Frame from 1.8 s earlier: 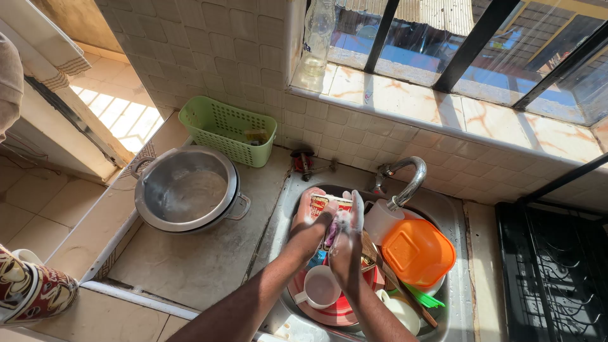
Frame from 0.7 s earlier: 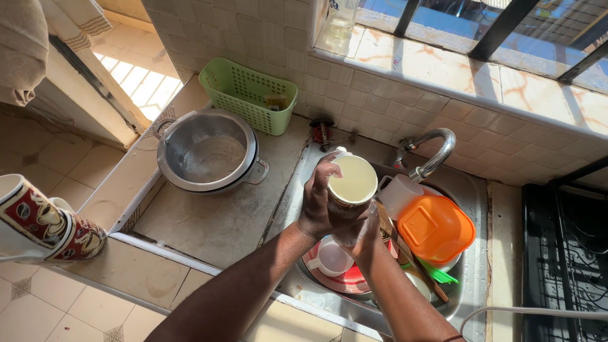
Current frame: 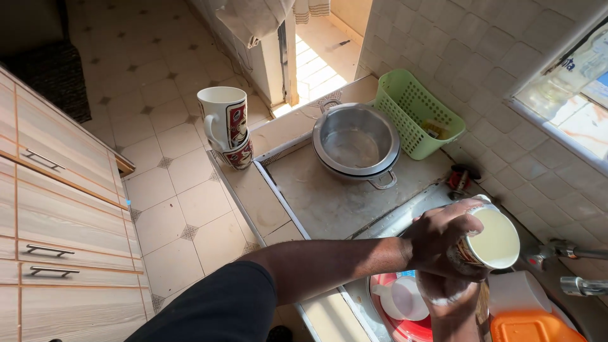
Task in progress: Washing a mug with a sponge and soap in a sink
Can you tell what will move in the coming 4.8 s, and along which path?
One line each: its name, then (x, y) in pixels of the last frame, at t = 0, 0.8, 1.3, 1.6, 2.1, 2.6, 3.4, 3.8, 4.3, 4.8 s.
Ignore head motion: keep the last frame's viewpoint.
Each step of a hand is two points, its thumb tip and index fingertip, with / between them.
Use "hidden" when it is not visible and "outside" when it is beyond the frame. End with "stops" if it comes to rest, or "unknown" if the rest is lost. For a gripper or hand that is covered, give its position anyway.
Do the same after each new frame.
brown patterned coffee mug: (485, 241) (381, 231) (246, 203) (240, 193) (247, 183) stops
plain white mug: (406, 297) (406, 297) (406, 297) (406, 297) (406, 297) (406, 297) (403, 299) (418, 285) (451, 221) (460, 231)
pink soapy sponge: hidden (421, 259) (411, 254) (412, 256) (418, 261) (461, 257) (490, 259) (487, 261) (497, 263) (468, 259)
left hand: (482, 279)/(476, 228) (390, 264)/(367, 228) (265, 210)/(228, 212) (260, 196)/(229, 198) (261, 197)/(241, 185) (292, 218)/(270, 207) (388, 300)/(391, 282) (435, 281)/(434, 270) (454, 235)/(463, 231) (459, 250)/(484, 242)
right hand: (475, 249)/(457, 222) (429, 239)/(422, 249) (427, 242)/(406, 242) (422, 244)/(407, 242) (417, 247)/(410, 243) (475, 252)/(470, 243) (502, 251)/(505, 253) (500, 262)/(506, 253) (507, 262)/(512, 256) (475, 248)/(478, 249)

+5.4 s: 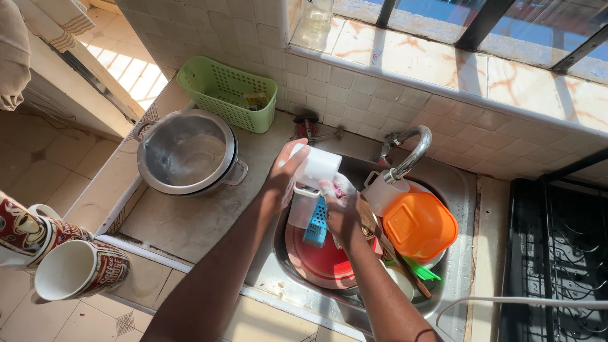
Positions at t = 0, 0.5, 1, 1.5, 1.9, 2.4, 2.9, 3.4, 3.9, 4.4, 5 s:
plain white mug: (316, 167) (320, 181) (320, 180) (317, 183) (315, 186) (320, 183) (321, 187) (321, 185) (320, 185) (314, 189) (314, 195)
pink soapy sponge: (338, 191) (336, 206) hidden hidden hidden hidden hidden hidden hidden hidden hidden
left hand: (306, 146)/(306, 142) (327, 163)/(322, 147) (317, 159)/(316, 151) (312, 156)/(312, 158) (317, 168)/(321, 157) (310, 155)/(313, 159) (315, 167)/(320, 159) (310, 162)/(311, 162) (313, 169)/(321, 158) (312, 164)/(316, 179) (311, 172)/(315, 171)
right hand: (325, 193)/(330, 192) (333, 179)/(325, 180) (330, 177)/(313, 182) (304, 208)/(317, 207) (328, 185)/(318, 175) (312, 206)/(312, 197) (328, 195)/(329, 183) (315, 204)/(308, 202) (331, 187)/(328, 185) (311, 216)/(312, 217) (323, 194)/(315, 185)

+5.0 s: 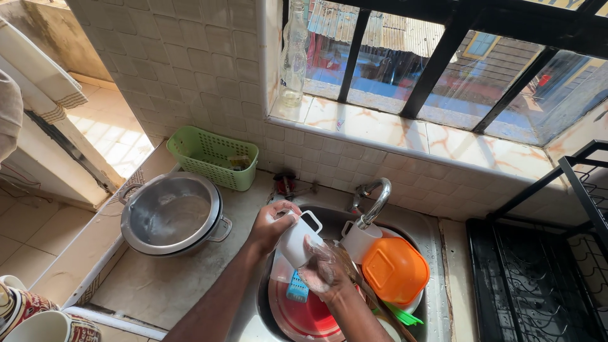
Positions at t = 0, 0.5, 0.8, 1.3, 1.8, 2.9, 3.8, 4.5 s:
right hand: (306, 239)/(297, 231) (282, 257)/(280, 251) (300, 241)/(293, 236) (279, 255)/(279, 251) (305, 237)/(292, 231) (296, 260)/(304, 256) (297, 260)/(305, 253) (291, 264)/(284, 258)

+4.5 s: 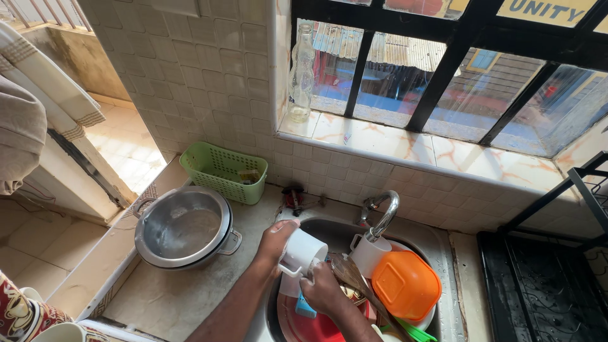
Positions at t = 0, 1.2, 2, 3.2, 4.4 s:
left hand: (298, 221)/(298, 225) (299, 221)/(302, 222) (302, 216)/(308, 235) (300, 224)/(297, 225) (304, 231)/(289, 226)
right hand: (300, 277)/(293, 271) (311, 262)/(313, 264) (297, 266)/(300, 265) (299, 265)/(299, 269) (319, 244)/(309, 239)

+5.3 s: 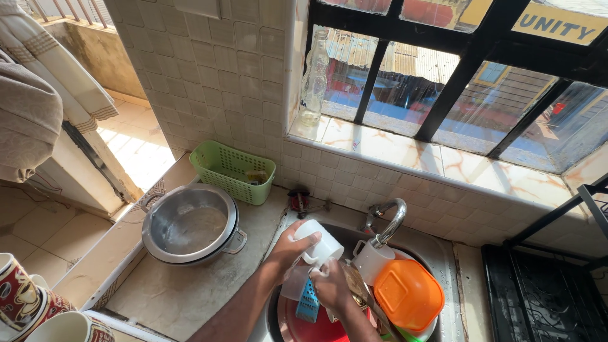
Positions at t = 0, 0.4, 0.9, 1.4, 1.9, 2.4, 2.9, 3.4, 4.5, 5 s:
plain white mug: (318, 242) (319, 240) (319, 242) (307, 245) (304, 244) (306, 238) (303, 233) (317, 240) (326, 258) (324, 249)
pink soapy sponge: hidden hidden (331, 257) (323, 265) (338, 250) (338, 241) (327, 238) (329, 244) (341, 252) (330, 261)
left hand: (319, 235)/(316, 227) (317, 237)/(319, 219) (309, 219)/(310, 242) (297, 227)/(300, 225) (294, 224)/(289, 223) (293, 219)/(307, 224) (303, 225)/(303, 212) (324, 229)/(321, 219) (334, 239)/(338, 230) (330, 234)/(327, 229)
right hand: (314, 276)/(320, 272) (327, 249)/(320, 239) (317, 268)/(314, 259) (304, 270)/(303, 264) (319, 252)/(325, 240) (338, 237)/(336, 228) (331, 241)/(338, 226) (324, 244)/(341, 221) (350, 236)/(360, 225) (336, 254)/(329, 253)

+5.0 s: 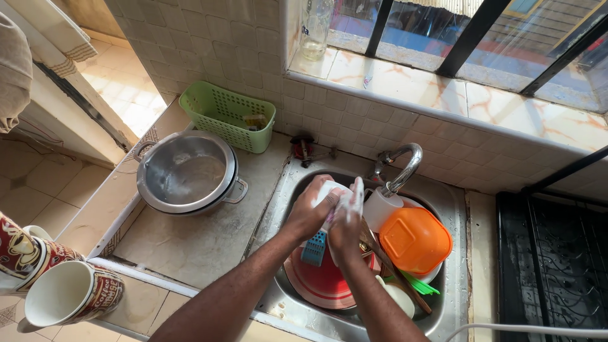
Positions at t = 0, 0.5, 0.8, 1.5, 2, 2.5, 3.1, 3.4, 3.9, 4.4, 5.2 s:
pink soapy sponge: (336, 213) (327, 214) (342, 210) (340, 213) (359, 201) (319, 222) (346, 205) (310, 225) (348, 208) (330, 217) (339, 209)
left hand: (337, 186)/(334, 180) (320, 178)/(323, 174) (334, 185)/(339, 182) (317, 176)/(326, 172) (324, 184)/(336, 177) (320, 178)/(314, 177) (328, 180)/(334, 180) (328, 179)/(324, 171) (333, 184)/(343, 181) (343, 186)/(344, 182) (326, 176)/(331, 181)
right hand: (342, 206)/(335, 204) (337, 204)/(348, 178) (358, 190)/(364, 177) (353, 189)/(348, 184) (366, 185)/(344, 178) (328, 203)/(314, 217) (357, 192)/(352, 183) (314, 214)/(318, 223) (367, 185)/(360, 176) (334, 206)/(336, 206) (351, 194)/(338, 186)

